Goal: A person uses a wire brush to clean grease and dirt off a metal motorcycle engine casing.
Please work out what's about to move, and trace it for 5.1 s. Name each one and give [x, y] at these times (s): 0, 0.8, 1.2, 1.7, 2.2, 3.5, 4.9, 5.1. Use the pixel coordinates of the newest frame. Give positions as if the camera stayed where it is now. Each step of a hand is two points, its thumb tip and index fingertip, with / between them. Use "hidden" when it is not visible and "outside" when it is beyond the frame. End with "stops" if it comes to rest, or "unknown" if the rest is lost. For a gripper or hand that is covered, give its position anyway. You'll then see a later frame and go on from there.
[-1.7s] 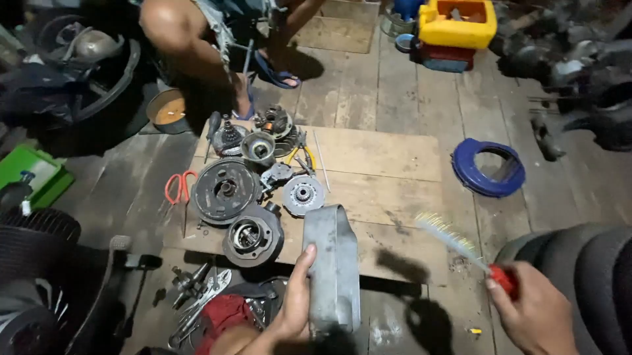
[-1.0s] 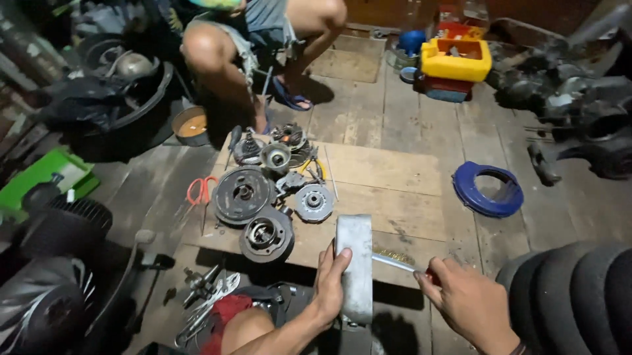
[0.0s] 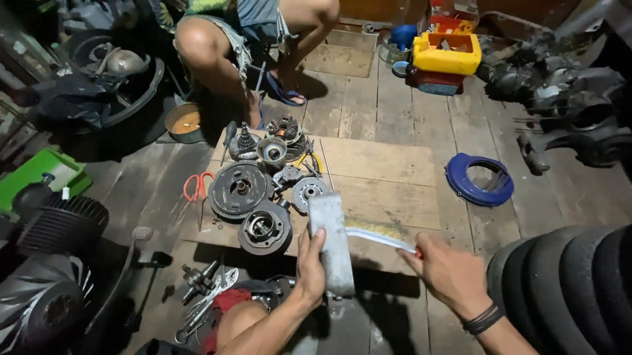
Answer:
grey metal engine casing: [332, 246] [329, 242] [320, 243] [312, 238] [291, 242] [321, 245] [357, 261] [352, 259]
wire brush with red handle: [387, 239] [384, 235] [385, 231] [448, 226] [444, 233] [486, 259] [398, 254] [417, 246]
left hand: [318, 231]/[321, 216] [312, 228]/[318, 216] [306, 220]/[305, 210] [290, 219]/[318, 215] [267, 226]/[296, 224] [291, 221]/[322, 216] [338, 236]/[365, 242] [335, 235]/[357, 238]
right hand: [401, 256]/[427, 252] [394, 250]/[424, 251] [406, 249]/[427, 249] [463, 243]/[485, 262] [463, 249]/[479, 272] [509, 281]/[521, 299] [406, 266]/[437, 269] [433, 265]/[470, 273]

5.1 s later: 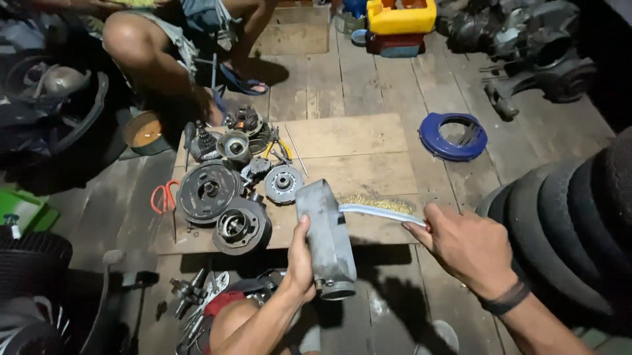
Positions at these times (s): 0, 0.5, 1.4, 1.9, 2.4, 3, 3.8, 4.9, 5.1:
grey metal engine casing: [327, 239] [332, 237] [323, 234] [328, 232] [329, 230] [331, 236] [324, 235] [321, 238] [314, 238]
wire brush with red handle: [389, 212] [374, 225] [384, 209] [371, 221] [375, 212] [375, 223] [372, 219] [376, 220] [405, 206]
left hand: [304, 218]/[329, 216] [308, 220]/[334, 218] [302, 216]/[330, 214] [313, 205]/[307, 203] [316, 207]/[309, 199] [318, 211]/[311, 204] [316, 217]/[314, 199] [318, 223]/[309, 200] [305, 226]/[304, 202]
right hand: [407, 228]/[444, 228] [381, 237]/[413, 233] [399, 222]/[434, 221] [388, 233]/[413, 235] [384, 220]/[411, 220] [387, 233]/[414, 235] [385, 228]/[412, 231] [389, 231]/[417, 233] [426, 223]/[451, 230]

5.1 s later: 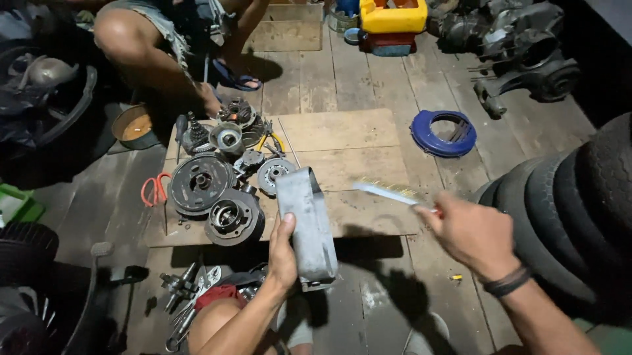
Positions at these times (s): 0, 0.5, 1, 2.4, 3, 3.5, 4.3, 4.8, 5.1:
grey metal engine casing: [307, 227] [326, 233] [346, 245] [343, 228] [340, 221] [311, 203] [253, 187] [263, 166] [250, 169]
wire brush with red handle: [397, 196] [440, 171] [358, 169] [417, 150] [407, 158] [393, 161] [404, 164] [324, 164] [285, 175]
left hand: [299, 214]/[298, 192] [295, 210]/[334, 217] [327, 221]/[351, 223] [319, 202]/[348, 206] [300, 197]/[333, 190] [267, 180]/[305, 169] [204, 182]/[242, 160] [220, 150]/[252, 140] [208, 157]/[241, 151]
right hand: [418, 212]/[442, 219] [423, 202]/[438, 212] [353, 222]/[367, 205] [396, 177]/[403, 182] [395, 182]/[403, 182] [405, 191]/[411, 175] [424, 196]/[420, 164] [348, 201]/[341, 170] [320, 206]/[302, 178]

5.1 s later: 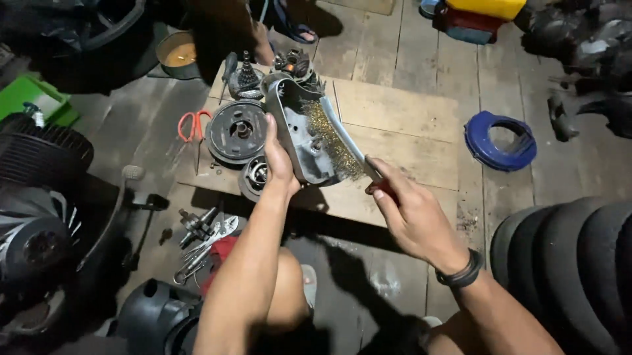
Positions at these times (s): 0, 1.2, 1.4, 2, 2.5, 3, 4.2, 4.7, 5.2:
grey metal engine casing: [303, 131] [334, 120] [327, 121] [296, 124] [274, 133] [303, 150] [339, 163] [338, 159] [338, 155]
wire brush with red handle: [346, 150] [352, 124] [347, 131] [428, 128] [471, 139] [509, 150] [354, 172] [353, 164] [353, 159]
left hand: [264, 107]/[298, 110] [301, 99]/[333, 93] [291, 95]/[323, 92] [250, 106]/[291, 93] [227, 111]/[275, 95] [256, 126]/[304, 108] [290, 129]/[356, 122] [293, 128]/[355, 123] [294, 122]/[350, 117]
right hand: [376, 193]/[364, 157] [378, 170]/[366, 141] [383, 180]/[367, 149] [436, 158]/[446, 143] [470, 172]/[493, 161] [505, 181]/[518, 182] [396, 233]/[381, 190] [398, 219]/[381, 181] [394, 212]/[380, 177]

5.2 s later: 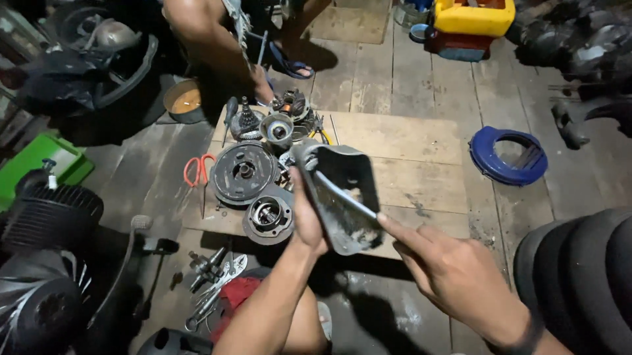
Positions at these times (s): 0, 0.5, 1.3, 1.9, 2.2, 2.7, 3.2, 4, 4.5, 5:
grey metal engine casing: [339, 197] [340, 196] [338, 195] [331, 190] [327, 186] [333, 190] [332, 193] [336, 195] [341, 197] [334, 195]
wire brush with red handle: [354, 201] [353, 201] [345, 194] [346, 193] [348, 198] [348, 192] [344, 196] [341, 195] [346, 195] [341, 198]
left hand: [292, 170]/[348, 158] [294, 172]/[339, 158] [290, 168]/[331, 164] [284, 166]/[335, 161] [273, 160]/[321, 164] [285, 165]/[339, 156] [288, 167]/[335, 165] [286, 170]/[338, 163] [293, 170]/[338, 169] [285, 170]/[337, 172]
right hand: [401, 253]/[383, 219] [401, 249]/[381, 217] [390, 236]/[372, 207] [391, 236]/[375, 209] [396, 241]/[380, 213] [394, 236]/[376, 208] [389, 241]/[373, 210] [388, 238]/[370, 210] [391, 241]/[374, 211] [387, 244]/[371, 215]

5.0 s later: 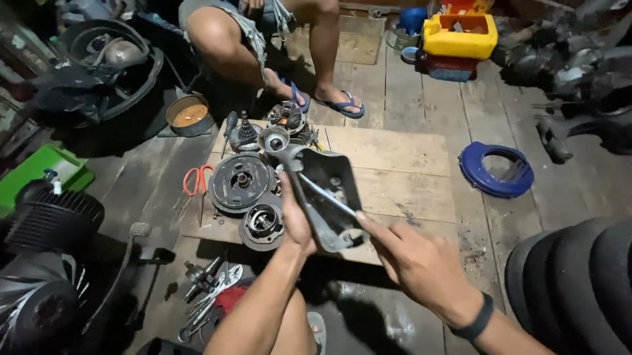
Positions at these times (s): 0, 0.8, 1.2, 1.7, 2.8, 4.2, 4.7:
grey metal engine casing: [326, 197] [328, 193] [318, 184] [320, 189] [311, 188] [319, 188] [318, 187]
left hand: [280, 174]/[329, 176] [288, 167]/[330, 162] [271, 164]/[313, 157] [274, 167]/[322, 153] [261, 169]/[308, 157] [271, 173]/[317, 158] [274, 172]/[317, 164]

